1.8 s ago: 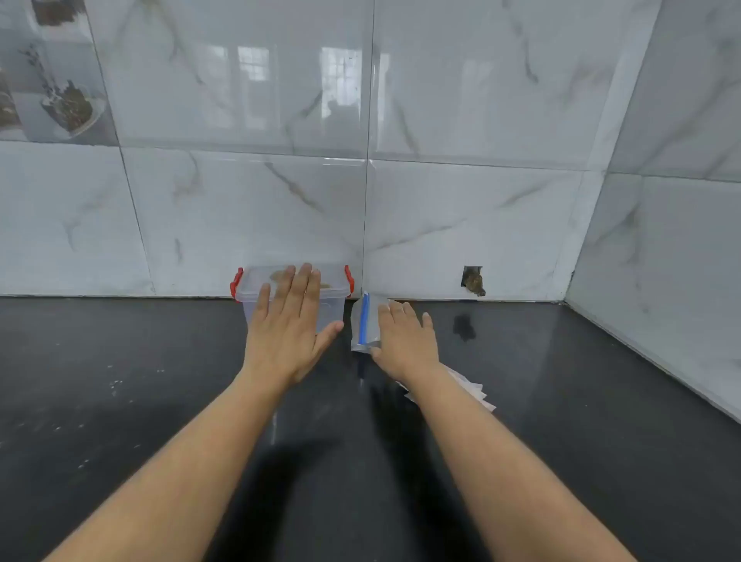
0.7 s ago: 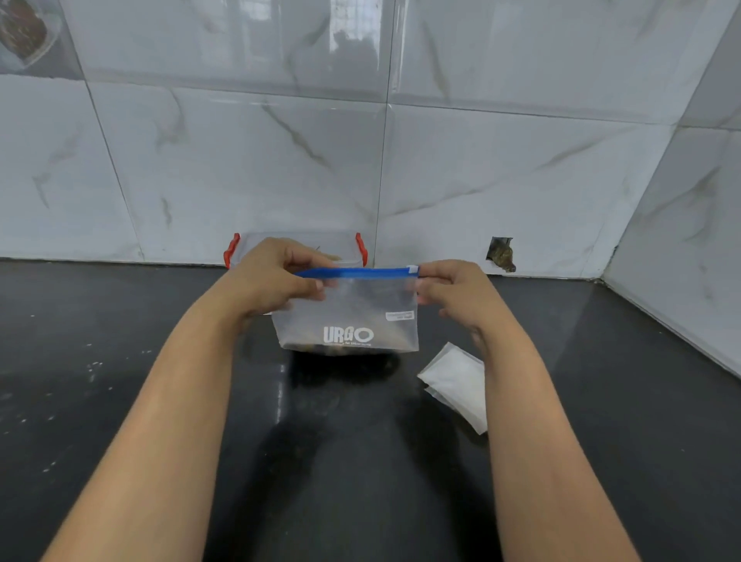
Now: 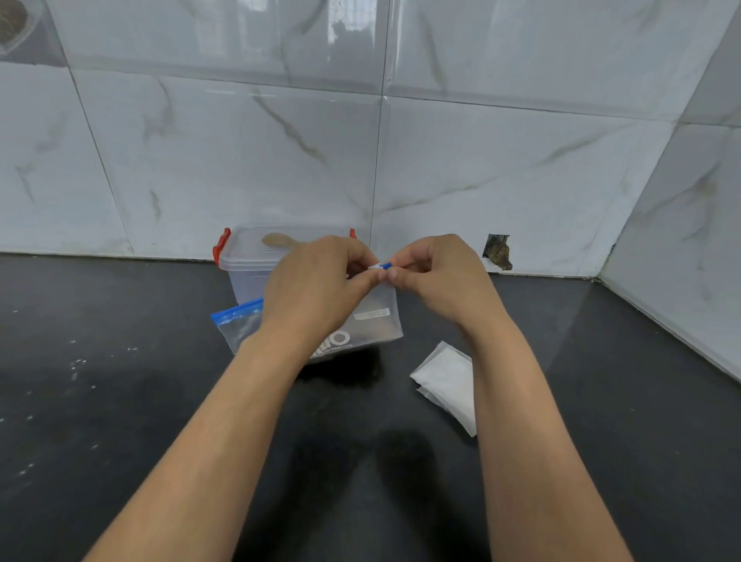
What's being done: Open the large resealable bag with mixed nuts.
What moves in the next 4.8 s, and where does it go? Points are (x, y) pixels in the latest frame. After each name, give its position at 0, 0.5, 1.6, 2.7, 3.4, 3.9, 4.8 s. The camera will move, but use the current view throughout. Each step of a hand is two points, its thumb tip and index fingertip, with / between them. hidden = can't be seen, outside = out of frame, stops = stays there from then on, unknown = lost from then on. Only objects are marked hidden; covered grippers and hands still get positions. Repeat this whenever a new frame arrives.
large blue-zip bag of mixed nuts: (336, 324) (354, 323) (337, 350) (326, 356) (312, 361) (322, 370) (326, 379)
left hand: (390, 262)/(380, 265) (295, 316)/(288, 317) (291, 293)/(299, 287) (297, 337)/(291, 327) (279, 346)/(271, 321) (313, 364)/(295, 323) (245, 302)/(267, 310)
right hand: (384, 268)/(382, 268) (433, 267)/(425, 264) (379, 374)/(427, 300) (339, 368)/(339, 351) (329, 373)/(325, 361) (322, 385)/(311, 368) (322, 248)/(318, 232)

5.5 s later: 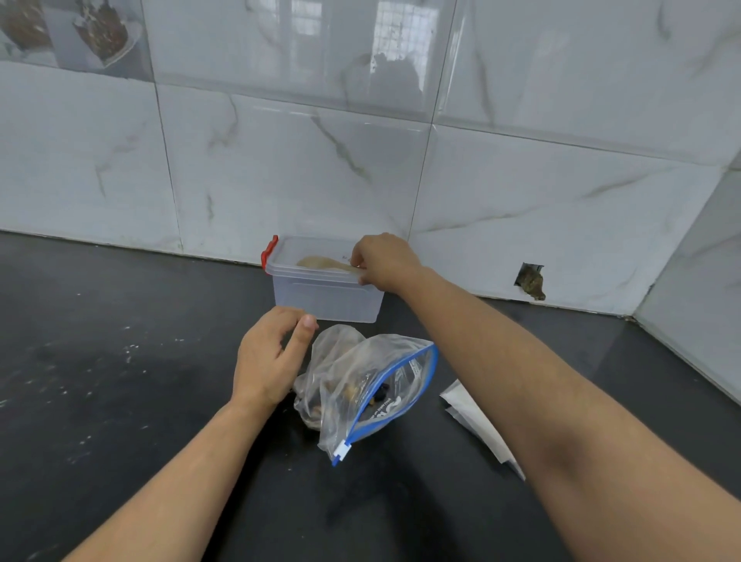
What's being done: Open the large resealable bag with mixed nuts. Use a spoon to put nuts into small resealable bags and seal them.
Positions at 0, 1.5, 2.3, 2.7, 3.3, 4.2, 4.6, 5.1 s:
large blue-zip bag of mixed nuts: (362, 388) (368, 411) (371, 419) (382, 431) (381, 426) (382, 455) stops
wooden spoon: (330, 264) (371, 396) (388, 396) (474, 365) (478, 364) (434, 368) (464, 347) (453, 350)
small clear resealable bag: hidden hidden hidden hidden (482, 357) (371, 352) (402, 336) (414, 350)
left hand: (308, 311)/(315, 332) (344, 382)/(347, 376) (349, 393)/(369, 394) (360, 387)/(381, 404) (359, 385)/(379, 389) (328, 343)/(344, 341) (362, 329)/(373, 331) (396, 345)/(401, 349)
right hand: (364, 275)/(358, 261) (397, 400)/(387, 375) (389, 425)/(379, 370) (489, 366)/(469, 365) (495, 361)/(483, 365) (407, 365)/(398, 346) (441, 349)/(432, 357) (420, 346)/(413, 347)

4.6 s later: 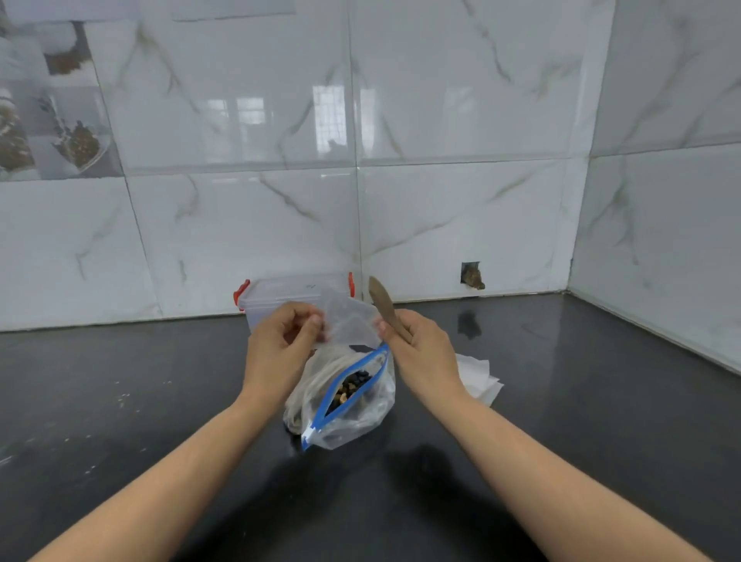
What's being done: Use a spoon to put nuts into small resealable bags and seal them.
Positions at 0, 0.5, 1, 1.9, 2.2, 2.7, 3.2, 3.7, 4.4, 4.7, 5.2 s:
wooden spoon: (390, 311) (384, 317) (373, 328) (356, 342) (362, 336) (371, 324) (391, 399) (368, 389) (361, 374) (372, 371) (347, 358)
small clear resealable bag: (347, 319) (358, 327) (329, 326) (336, 340) (339, 359) (310, 351) (309, 368) (306, 358) (310, 356) (312, 360) (324, 367)
left hand: (315, 320)/(323, 318) (344, 327)/(347, 327) (347, 357)/(342, 338) (331, 355)/(321, 366) (364, 396)/(354, 325) (327, 360)/(312, 350) (313, 378)/(296, 366) (317, 376)/(320, 344) (337, 371)/(318, 337) (334, 379)/(321, 335) (342, 386)/(333, 338)
right hand: (379, 322)/(374, 330) (361, 322)/(359, 327) (344, 346)/(337, 354) (356, 351)/(338, 331) (352, 346)/(322, 352) (352, 334)/(382, 318) (405, 366)/(408, 369) (390, 368)/(385, 375) (368, 369)/(372, 375) (382, 360)/(388, 365) (348, 357)/(334, 349)

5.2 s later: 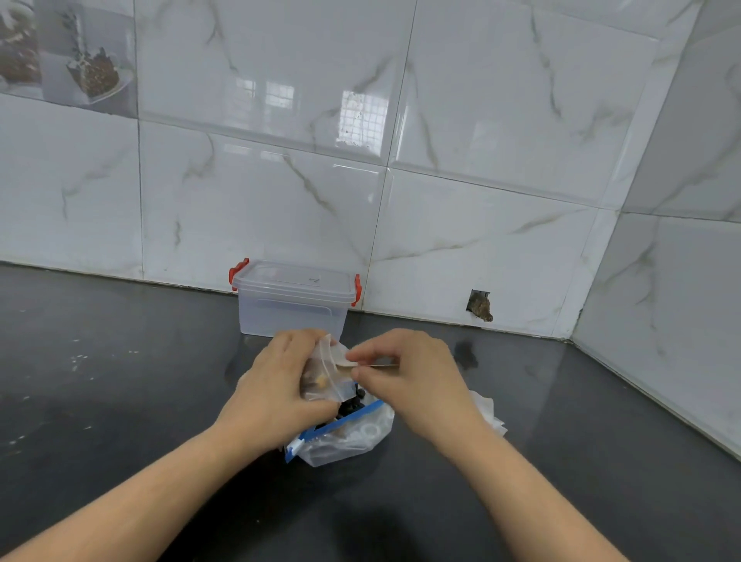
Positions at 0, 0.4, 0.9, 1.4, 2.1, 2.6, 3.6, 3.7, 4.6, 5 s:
wooden spoon: (353, 366) (386, 335) (377, 400) (347, 391) (342, 400) (363, 379) (329, 318) (359, 316) (341, 425) (344, 420)
small clear resealable bag: (323, 371) (314, 362) (304, 365) (309, 351) (298, 353) (293, 352) (299, 347) (303, 351) (300, 384) (292, 366)
left hand: (341, 397)/(339, 340) (336, 397)/(307, 342) (304, 379)/(291, 345) (319, 384)/(318, 329) (309, 382)/(304, 328) (304, 383)/(301, 337) (334, 375)/(315, 318) (329, 388)/(313, 326) (295, 435)/(302, 343) (293, 423)/(302, 340)
right hand: (355, 366)/(340, 353) (408, 331)/(392, 325) (410, 382)/(400, 390) (362, 389)/(356, 395) (361, 391)/(355, 398) (387, 375)/(378, 379) (356, 303)/(345, 306) (380, 313)/(368, 313) (357, 407)/(358, 404) (361, 413)/(361, 421)

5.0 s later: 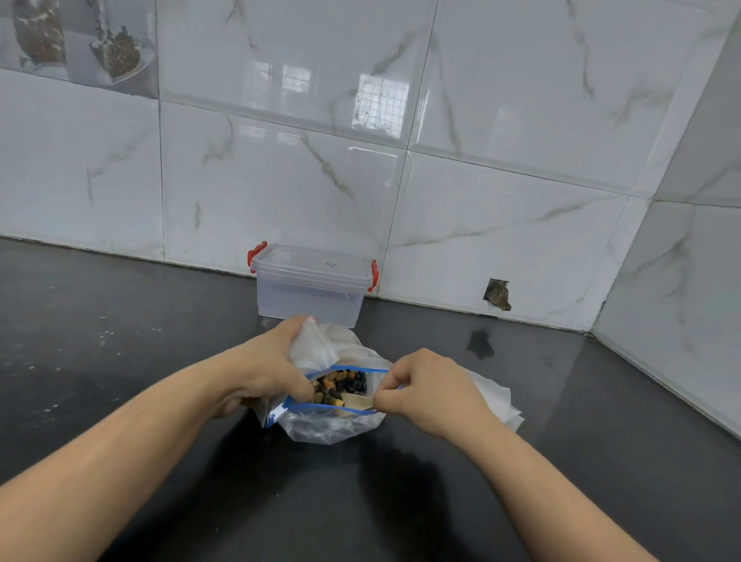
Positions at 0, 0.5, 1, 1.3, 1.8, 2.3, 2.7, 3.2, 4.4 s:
wooden spoon: (361, 402) (351, 397) (366, 386) (385, 387) (368, 317) (370, 307) (366, 381) (423, 372) (423, 372)
small clear resealable bag: (310, 348) (314, 341) (307, 337) (310, 334) (322, 337) (317, 332) (299, 316) (340, 322) (377, 355)
left hand: (311, 404)/(320, 323) (323, 393)/(321, 314) (330, 375)/(317, 318) (338, 367)/(327, 318) (350, 376)/(343, 313) (345, 360)/(329, 308) (347, 327)/(301, 289) (336, 278)/(340, 280) (373, 319)/(379, 321)
right hand: (378, 397)/(377, 404) (365, 394)/(369, 406) (379, 385)/(380, 395) (400, 380)/(400, 389) (388, 313)/(386, 321) (389, 301)/(379, 300) (387, 365)/(379, 364) (383, 305)/(373, 303) (384, 325)/(388, 311)

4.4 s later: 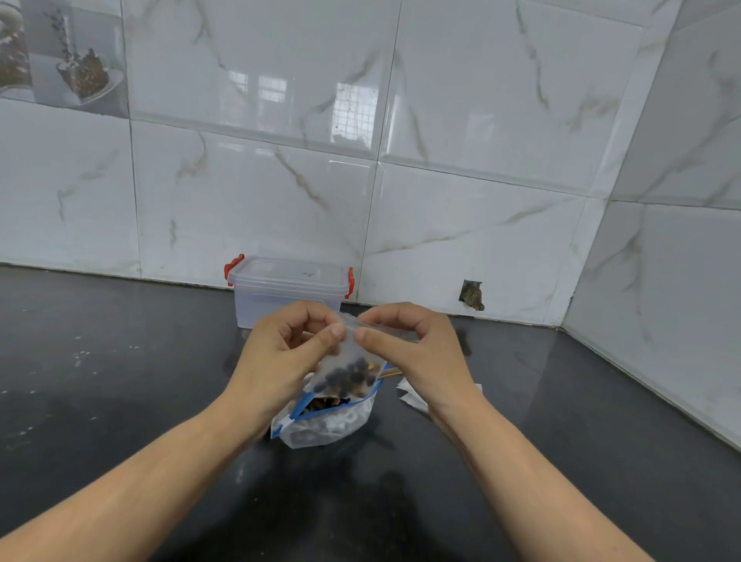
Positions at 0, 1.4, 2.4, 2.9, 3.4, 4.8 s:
small clear resealable bag: (346, 359) (341, 358) (344, 346) (433, 330) (587, 476) (551, 478)
small clear resealable bag: hidden hidden hidden hidden (455, 380) (385, 353)
left hand: (343, 325)/(347, 327) (336, 316)/(337, 318) (326, 309)/(328, 316) (380, 326)/(384, 327) (473, 442)/(478, 447) (332, 345)/(351, 303)
right hand: (351, 330)/(355, 317) (360, 321)/(361, 330) (372, 324)/(371, 324) (433, 336)/(434, 342) (530, 452)/(538, 459) (428, 337)/(402, 341)

